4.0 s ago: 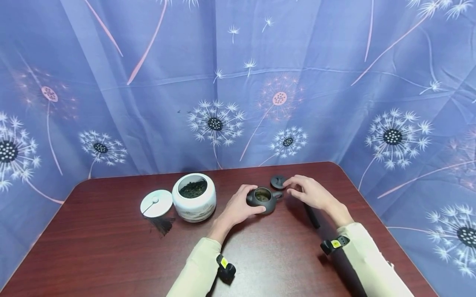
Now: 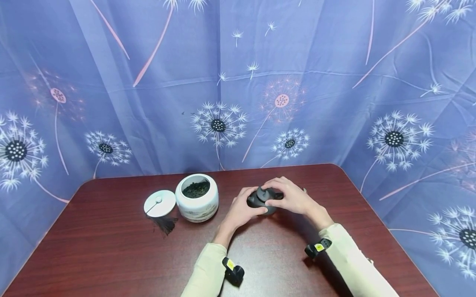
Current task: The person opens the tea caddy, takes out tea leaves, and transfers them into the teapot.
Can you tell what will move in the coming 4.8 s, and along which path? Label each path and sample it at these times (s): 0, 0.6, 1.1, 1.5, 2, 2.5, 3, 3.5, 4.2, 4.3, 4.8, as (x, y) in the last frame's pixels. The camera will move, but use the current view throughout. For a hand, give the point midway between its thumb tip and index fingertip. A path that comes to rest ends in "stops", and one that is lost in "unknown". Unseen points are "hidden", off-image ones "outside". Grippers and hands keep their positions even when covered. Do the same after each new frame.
left hand: (265, 198) (265, 197) (263, 195) (258, 191) (250, 189) (231, 185) (211, 184) (189, 184) (171, 194) (171, 196) (171, 201)
right hand: (266, 196) (265, 198) (265, 194) (259, 191) (252, 191) (242, 191) (233, 189) (221, 191) (210, 190) stops

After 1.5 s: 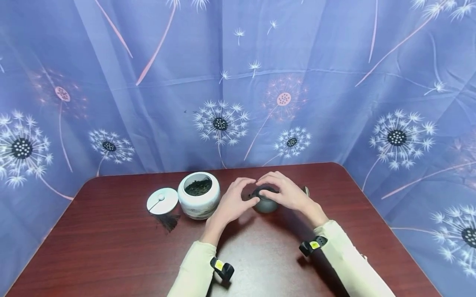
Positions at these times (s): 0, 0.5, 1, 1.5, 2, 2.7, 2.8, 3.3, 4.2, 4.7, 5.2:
white tea caddy lid with tassel: (162, 200) (162, 200) (162, 200) (162, 200) (162, 200) (162, 200) (162, 200) (163, 201) (160, 188) (174, 183) (194, 181)
left hand: (260, 189) (252, 187) (233, 184) (213, 182) (191, 182) (174, 192) (174, 194) (173, 199) (171, 184) (186, 179) (206, 183)
right hand: (261, 190) (254, 189) (244, 189) (235, 187) (223, 189) (212, 188) stops

